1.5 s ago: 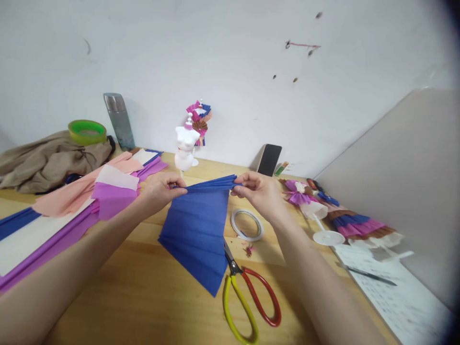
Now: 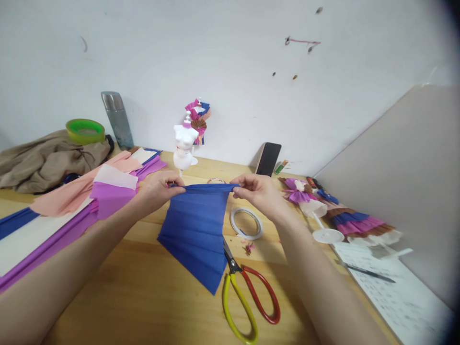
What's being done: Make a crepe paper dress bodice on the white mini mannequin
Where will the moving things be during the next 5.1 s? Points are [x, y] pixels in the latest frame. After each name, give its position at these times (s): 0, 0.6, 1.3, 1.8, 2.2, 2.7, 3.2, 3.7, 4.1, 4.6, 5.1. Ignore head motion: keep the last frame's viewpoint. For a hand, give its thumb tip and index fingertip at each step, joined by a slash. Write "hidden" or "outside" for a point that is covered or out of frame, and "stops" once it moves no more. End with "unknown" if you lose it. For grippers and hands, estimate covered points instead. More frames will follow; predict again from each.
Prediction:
left hand: [184, 188]/[182, 189] [186, 194]/[180, 195] [184, 188]/[181, 191] [182, 196]/[185, 177] [203, 208]/[201, 195] [195, 197]/[196, 199] [198, 196]/[198, 196] [194, 194]/[195, 200] [198, 197]/[196, 207] [188, 197]/[196, 197] [180, 187]/[178, 193]
right hand: [231, 189]/[231, 187] [232, 186]/[235, 190] [231, 179]/[236, 183] [231, 181]/[231, 185] [219, 194]/[218, 200] [221, 192]/[218, 198] [219, 192]/[221, 195] [213, 196]/[212, 189] [209, 203]/[209, 194] [217, 198]/[222, 200] [223, 189]/[226, 190]

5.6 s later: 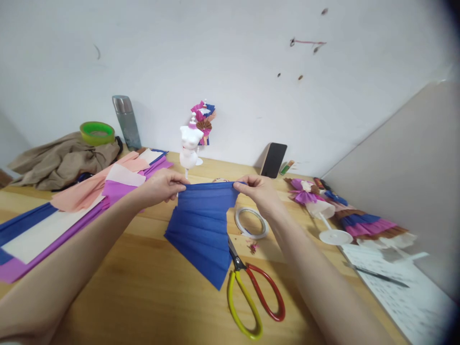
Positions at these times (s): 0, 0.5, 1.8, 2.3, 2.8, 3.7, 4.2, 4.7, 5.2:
left hand: [185, 188]/[189, 188] [193, 189]/[191, 186] [185, 185]/[187, 183] [183, 184]/[184, 184] [192, 181]/[188, 180] [191, 179]/[186, 177] [192, 180]/[186, 179] [191, 180]/[189, 171] [189, 180]/[188, 175]
right hand: [232, 184]/[238, 188] [231, 183]/[238, 188] [231, 182]/[235, 186] [228, 181]/[235, 185] [233, 176]/[238, 179] [237, 179]/[240, 178] [236, 179]/[241, 179] [236, 178]/[240, 175] [235, 180]/[236, 176]

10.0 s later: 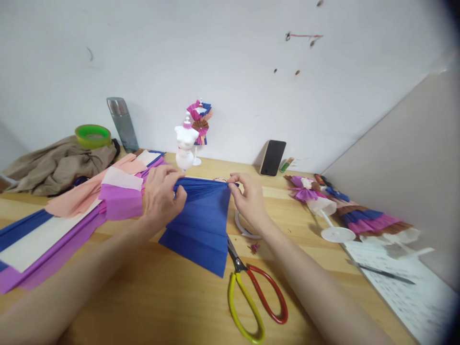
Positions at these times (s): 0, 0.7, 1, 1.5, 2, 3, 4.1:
blue pleated crepe paper sheet: [200, 222] [201, 229] [201, 230] [201, 231] [200, 234] [201, 223] [202, 226]
left hand: [181, 187]/[186, 177] [207, 201]/[201, 196] [206, 205]/[206, 190] [201, 200]/[204, 200] [204, 202]/[209, 210] [174, 176]/[163, 187] [213, 200]/[209, 203]
right hand: [230, 184]/[227, 187] [220, 192]/[218, 197] [222, 190]/[220, 196] [217, 192]/[213, 185] [208, 204]/[212, 205] [223, 191]/[229, 196] [212, 195]/[212, 199]

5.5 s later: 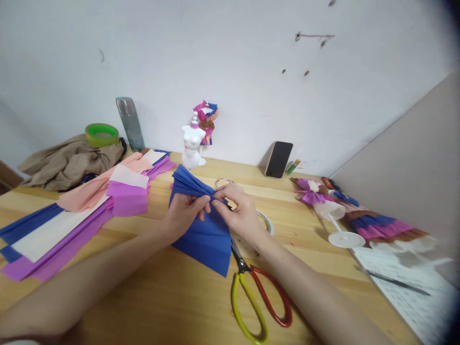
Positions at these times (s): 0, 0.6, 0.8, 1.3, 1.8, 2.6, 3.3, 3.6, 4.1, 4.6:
blue pleated crepe paper sheet: [204, 224] [203, 224] [201, 224] [202, 224] [201, 223] [200, 220] [200, 221] [199, 221] [204, 234] [203, 235]
left hand: [210, 195]/[207, 210] [209, 194]/[206, 211] [209, 192]/[203, 204] [204, 190]/[195, 199] [199, 181]/[189, 185] [189, 176]/[192, 171] [194, 179]/[192, 179] [197, 179]/[189, 179] [218, 206]/[218, 201] [207, 202]/[210, 207]
right hand: [214, 198]/[215, 205] [213, 201]/[212, 205] [215, 198]/[214, 201] [222, 194]/[221, 199] [223, 194]/[223, 197] [232, 187]/[231, 193] [234, 182]/[232, 187] [231, 186]/[233, 190] [219, 202]/[225, 207] [218, 202]/[224, 208]

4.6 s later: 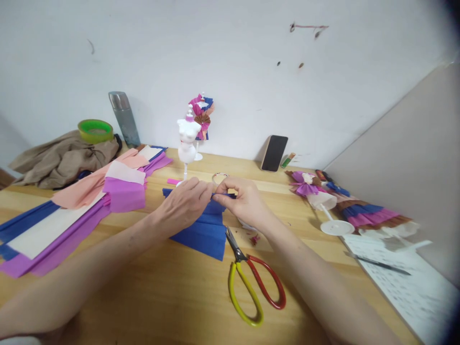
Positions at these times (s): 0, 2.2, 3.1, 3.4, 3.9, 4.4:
left hand: [203, 195]/[207, 200] [203, 194]/[199, 207] [201, 197]/[200, 206] [196, 196]/[193, 202] [196, 196]/[193, 203] [198, 198]/[202, 202]
right hand: [214, 195]/[221, 200] [211, 196]/[205, 196] [209, 201]/[206, 198] [213, 196]/[209, 199] [213, 199]/[210, 193] [214, 198]/[211, 191]

